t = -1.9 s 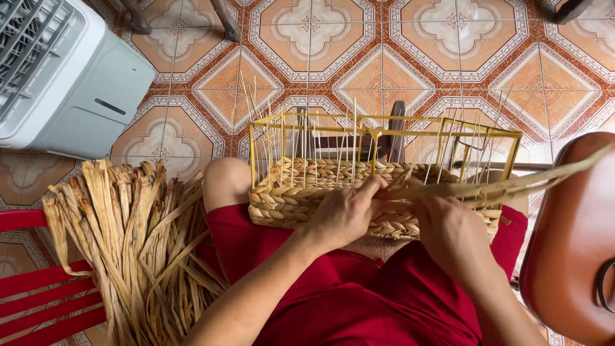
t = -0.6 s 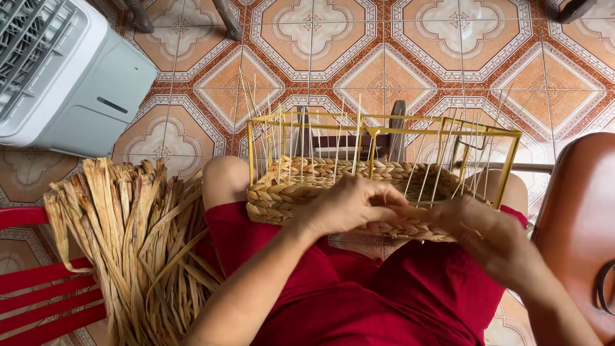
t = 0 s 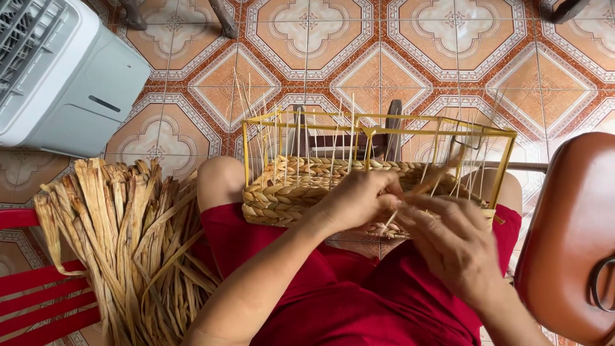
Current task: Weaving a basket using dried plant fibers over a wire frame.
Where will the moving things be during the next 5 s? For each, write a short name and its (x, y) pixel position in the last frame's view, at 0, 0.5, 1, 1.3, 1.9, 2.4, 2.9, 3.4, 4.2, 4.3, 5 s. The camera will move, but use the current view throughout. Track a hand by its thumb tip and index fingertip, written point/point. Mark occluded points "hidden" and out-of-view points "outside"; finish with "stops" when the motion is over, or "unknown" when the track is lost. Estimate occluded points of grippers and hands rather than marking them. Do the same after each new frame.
dried fiber strand: (432, 183) (470, 221) (478, 198) (504, 225) (477, 161) (508, 237) (510, 209) (525, 231) (509, 227) (508, 230) (510, 161)
left hand: (396, 197)/(395, 198) (399, 190)/(403, 198) (406, 199)/(405, 188) (418, 208)/(413, 206) (399, 196)/(402, 196) (414, 194)/(421, 198) (412, 218)/(421, 186) (415, 196)/(415, 193) (400, 184)/(398, 182) (410, 198)/(409, 172) (429, 200)/(422, 194)
right hand: (416, 223)/(411, 201) (452, 227)/(460, 217) (420, 234)/(431, 215) (431, 217)/(428, 201) (466, 198)/(452, 205) (445, 225)/(462, 218) (448, 261)/(429, 246) (437, 201)/(432, 193) (483, 227)/(494, 218) (471, 242)/(479, 226) (457, 207)/(449, 195)

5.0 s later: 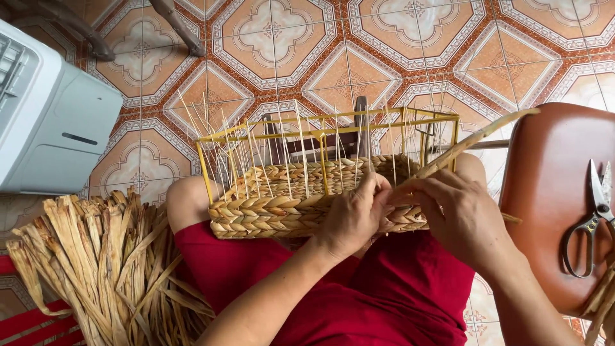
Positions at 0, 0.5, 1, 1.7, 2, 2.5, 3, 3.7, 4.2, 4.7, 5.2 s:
dried fiber strand: (461, 146) (485, 151) (477, 188) (482, 192) (467, 173) (487, 243) (455, 202) (471, 160) (484, 194) (465, 203) (477, 205)
left hand: (393, 194)/(386, 188) (388, 194)/(386, 187) (403, 196)/(403, 189) (395, 184)/(394, 183) (411, 197)/(407, 196) (408, 189)/(405, 193) (398, 181)/(393, 178) (414, 194)/(410, 186) (417, 189)/(417, 191) (420, 181)/(409, 175) (441, 205)/(429, 200)
right hand: (418, 197)/(410, 186) (416, 187)/(411, 179) (439, 206)/(444, 184) (432, 249)/(415, 235) (443, 196)/(430, 184) (421, 209)/(419, 190) (456, 204)/(468, 195) (430, 195)/(424, 183) (446, 197)/(449, 178) (466, 208)/(469, 193) (464, 182)/(472, 168)

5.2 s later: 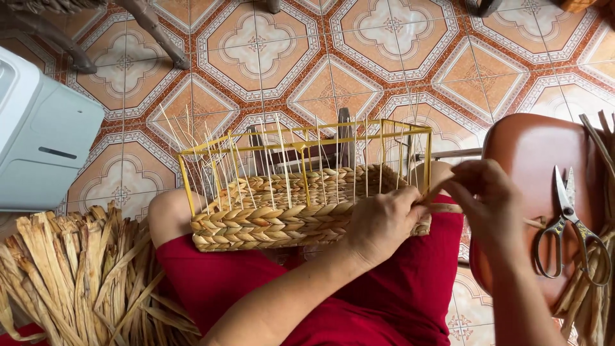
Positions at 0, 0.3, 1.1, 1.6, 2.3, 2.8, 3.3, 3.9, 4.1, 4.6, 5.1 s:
woven basket on yellow wire frame: (307, 187) (307, 186) (321, 186) (307, 191) (279, 200) (315, 195) (305, 192) (306, 191) (305, 190) (306, 191) (303, 185)
dried fiber strand: (456, 209) (460, 208) (423, 255) (423, 255) (423, 255) (423, 255) (468, 247) (472, 238) (468, 236) (476, 213) (471, 164)
dried fiber strand: hidden hidden hidden (59, 288) (86, 234) (334, 252) (432, 208) (509, 221) (508, 212) (521, 206) (522, 200)
left hand: (425, 209)/(414, 204) (415, 191)/(405, 194) (321, 206)/(329, 191) (75, 278)/(72, 273) (55, 272)/(61, 259) (307, 294)/(309, 277) (420, 212)/(418, 209) (412, 187)/(412, 197) (411, 184)/(411, 196) (417, 190)/(420, 200) (432, 174)/(416, 189)
right hand: (447, 185)/(455, 172) (447, 171)/(447, 165) (468, 198)/(465, 186) unknown

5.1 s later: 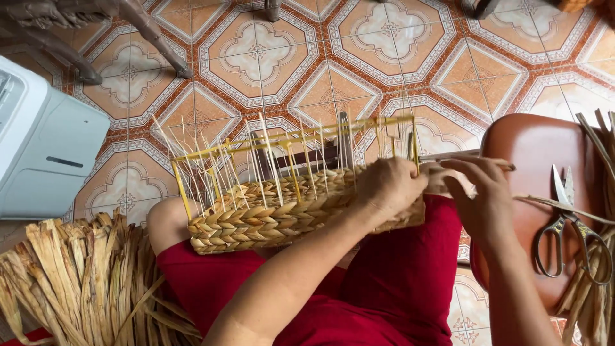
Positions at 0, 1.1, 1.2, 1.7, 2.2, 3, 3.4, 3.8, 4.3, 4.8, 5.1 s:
woven basket on yellow wire frame: (303, 187) (347, 223) (346, 221) (336, 241) (318, 244) (331, 234) (332, 231) (326, 236) (335, 225) (341, 224) (344, 227)
dried fiber strand: (466, 163) outside outside outside outside (297, 320) (341, 291) outside outside (351, 314) (308, 262)
dried fiber strand: (519, 198) (304, 286) (299, 288) (297, 330) (279, 333) (287, 319) (299, 302) (321, 293) (329, 293) (316, 297) (321, 306)
left hand: (428, 174)/(413, 189) (222, 292)/(205, 265) (228, 294)/(211, 271) (219, 304)/(212, 298) (231, 295)/(229, 295) (230, 316)/(247, 309) (253, 295)/(245, 285) (233, 291)/(245, 285) (242, 306)/(255, 278) (259, 299)/(264, 282) (268, 300)/(259, 290)
right hand: (444, 187)/(443, 172) (445, 277)/(436, 235) (438, 272)/(439, 244) (279, 293)/(268, 271) outside/(245, 316) (310, 319)/(305, 305) (293, 318)/(271, 292) (290, 290)/(285, 282) (329, 308)/(326, 291) (357, 302)/(347, 284) (313, 280)/(307, 274)

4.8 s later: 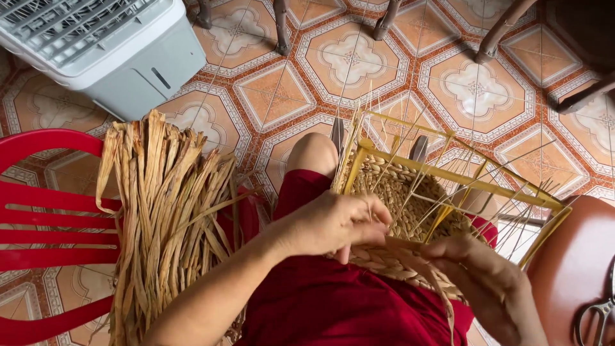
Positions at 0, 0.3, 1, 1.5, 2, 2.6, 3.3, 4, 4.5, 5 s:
dried fiber strand: (430, 279) (415, 222) (410, 287) (427, 254) (437, 285) (428, 290) (436, 250) (455, 281) hidden hidden
dried fiber strand: (418, 250) (419, 258) (436, 249) (467, 270) (460, 224) (450, 260) (452, 261) (457, 258) hidden hidden
left hand: (379, 229)/(381, 221) (384, 233)/(378, 224) (375, 213)/(376, 206) (408, 251)/(406, 236) (396, 227)/(397, 223) (407, 215)/(407, 227) (416, 256)/(414, 210) (420, 233)/(420, 231) (271, 179)/(272, 173) (231, 203)/(227, 199)
right hand: (445, 269)/(438, 253) (408, 240)/(399, 235) (446, 267)/(457, 259) (447, 267)/(443, 246) (475, 242)/(457, 245) (453, 276)/(453, 261) (422, 236)/(438, 211) (472, 235)/(467, 230) unknown

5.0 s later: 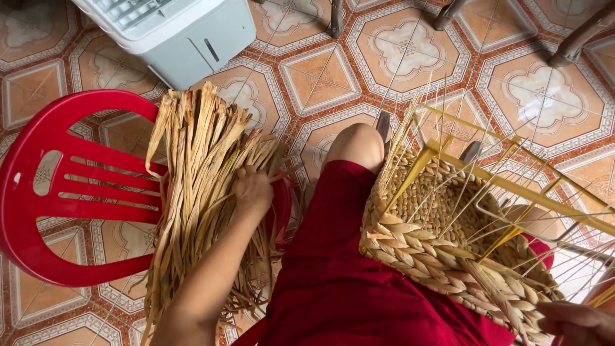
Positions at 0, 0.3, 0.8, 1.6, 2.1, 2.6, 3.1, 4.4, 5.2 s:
woven basket on yellow wire frame: (476, 231) (496, 237) (496, 237) (498, 233) (498, 229) (497, 229) (496, 233) (490, 228) (489, 231)
dried fiber strand: hidden hidden hidden (519, 324) outside outside outside outside (556, 328)
dried fiber strand: (245, 197) (211, 155) (362, 231) (591, 333) (573, 307) (560, 318) outside (597, 338) outside
left hand: (262, 185)/(258, 180) (215, 149)/(218, 146) (319, 232)/(326, 235) (475, 271)/(474, 262) (474, 245)/(468, 251) (475, 257)/(460, 261) (484, 287)/(520, 273) (524, 290)/(532, 284) (514, 289)/(500, 284)
right hand: (561, 318)/(546, 310) (478, 296)/(465, 282) (404, 246)/(396, 223) (554, 330)/(565, 310) (502, 266)/(508, 259) (508, 292)/(512, 274) (544, 343)/(550, 318) (535, 320)/(555, 309) (527, 331)/(543, 310)

